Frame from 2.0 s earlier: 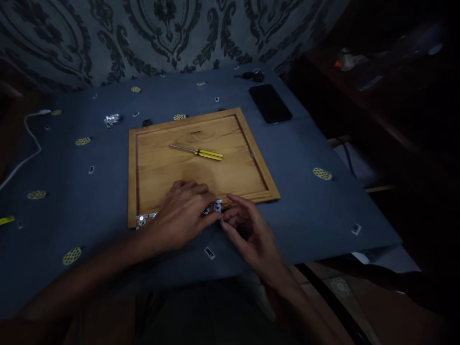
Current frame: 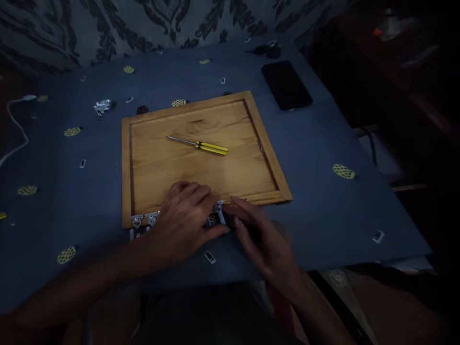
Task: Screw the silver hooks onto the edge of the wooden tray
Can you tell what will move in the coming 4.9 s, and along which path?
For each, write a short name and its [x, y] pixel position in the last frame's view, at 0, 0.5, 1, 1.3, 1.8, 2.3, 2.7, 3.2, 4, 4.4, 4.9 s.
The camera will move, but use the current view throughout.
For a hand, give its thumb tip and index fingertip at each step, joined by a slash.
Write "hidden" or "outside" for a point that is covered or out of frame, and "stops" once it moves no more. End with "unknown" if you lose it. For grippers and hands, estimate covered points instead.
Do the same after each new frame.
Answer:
left hand: [228, 225]/[216, 208] [229, 225]/[218, 206] [228, 226]/[218, 206] [228, 226]/[217, 207] [228, 225]/[218, 208] [229, 225]/[219, 206] [229, 227]/[218, 208] [216, 230]/[210, 205] [224, 226]/[215, 208] [223, 225]/[215, 208] [224, 231]/[213, 208]
right hand: [237, 221]/[226, 196] [236, 220]/[226, 198] [236, 221]/[225, 197] [235, 222]/[223, 198] [242, 220]/[238, 194] [236, 219]/[226, 193] [233, 221]/[221, 195] [233, 220]/[217, 199] [232, 221]/[216, 204] stops

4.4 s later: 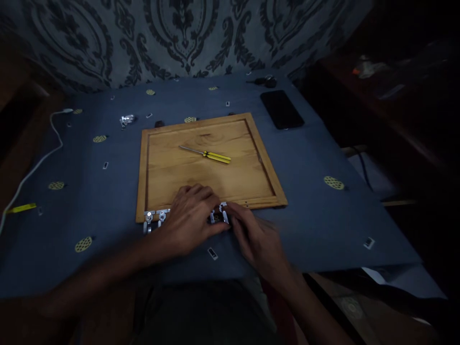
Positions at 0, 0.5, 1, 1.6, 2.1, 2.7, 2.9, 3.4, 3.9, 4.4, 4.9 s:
left hand: [227, 224]/[220, 210] [227, 230]/[217, 208] [229, 227]/[220, 208] [229, 227]/[220, 210] [229, 229]/[220, 211] [231, 230]/[221, 209] [232, 231]/[222, 209] [231, 229]/[222, 209] [231, 230]/[222, 210] [236, 231]/[228, 201] [233, 212]/[224, 207]
right hand: [233, 218]/[221, 205] [233, 220]/[221, 207] [233, 219]/[220, 206] [245, 214]/[236, 201] [255, 210]/[251, 197] [252, 214]/[246, 200] [252, 213]/[245, 201] [252, 214]/[245, 201] [252, 212]/[246, 201] [215, 171]/[203, 163] [158, 151]/[152, 154]

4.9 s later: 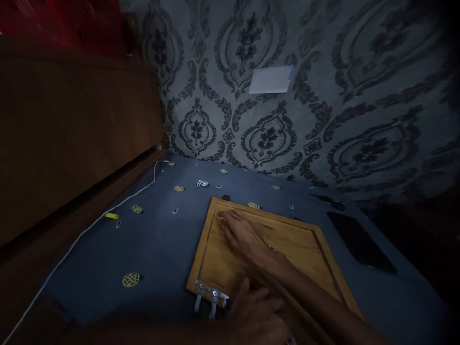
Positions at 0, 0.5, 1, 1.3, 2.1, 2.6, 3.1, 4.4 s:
left hand: outside/[275, 331] [298, 339]/[277, 325] [296, 332]/[280, 330] [297, 333]/[279, 330] outside/[280, 336] outside/[281, 335] stops
right hand: [223, 222]/[216, 220] [191, 198]/[192, 190] [194, 193]/[196, 187] [192, 193]/[195, 188] [268, 246]/[273, 248] [294, 333]/[295, 335] [290, 336]/[287, 335] [296, 343]/outside

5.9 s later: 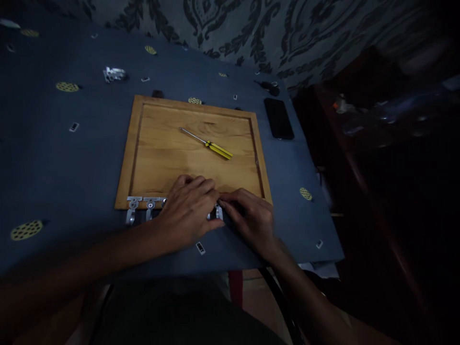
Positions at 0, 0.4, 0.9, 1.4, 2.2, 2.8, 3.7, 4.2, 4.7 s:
yellow-handled screwdriver: [210, 145] [210, 145] [210, 145] [209, 146] [290, 212] [272, 203] [262, 194] [260, 200] [257, 199]
right hand: [221, 200]/[218, 202] [223, 205]/[215, 208] [228, 204]/[221, 197] [220, 160]/[214, 148] [349, 209]/[336, 200] [316, 204]/[308, 194] [278, 190]/[281, 184] [279, 200]/[282, 180] [274, 198]/[275, 193]

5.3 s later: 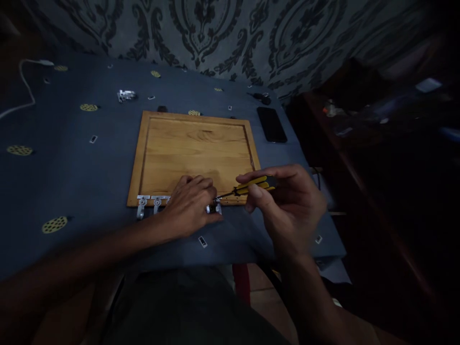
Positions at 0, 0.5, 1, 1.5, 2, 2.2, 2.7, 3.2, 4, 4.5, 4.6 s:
yellow-handled screwdriver: [243, 190] [242, 190] [242, 189] [242, 189] [256, 188] [266, 204] hidden hidden hidden hidden hidden
right hand: [246, 182]/[253, 177] [243, 185]/[247, 176] [244, 184]/[250, 176] [244, 185]/[250, 177] [273, 181]/[268, 172] [271, 186]/[259, 187] [231, 212]/[216, 196] [228, 214]/[216, 200] [227, 215]/[215, 200] [226, 214]/[215, 202] [226, 214]/[215, 203]

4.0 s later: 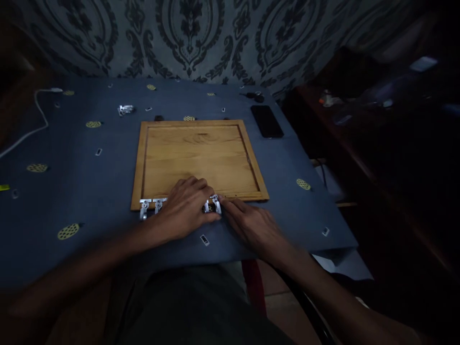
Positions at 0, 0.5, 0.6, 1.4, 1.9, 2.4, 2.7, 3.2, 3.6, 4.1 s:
yellow-handled screwdriver: hidden hidden hidden [256, 195] [262, 191] [241, 188] [239, 188] [233, 182] stops
right hand: [228, 213]/[215, 199] [227, 212]/[216, 202] [227, 213]/[216, 203] [245, 196]/[238, 182] [285, 178]/[286, 170] [255, 179]/[256, 171] [248, 178]/[248, 173] [247, 173]/[236, 165] [238, 167]/[239, 159] [232, 172]/[237, 162]

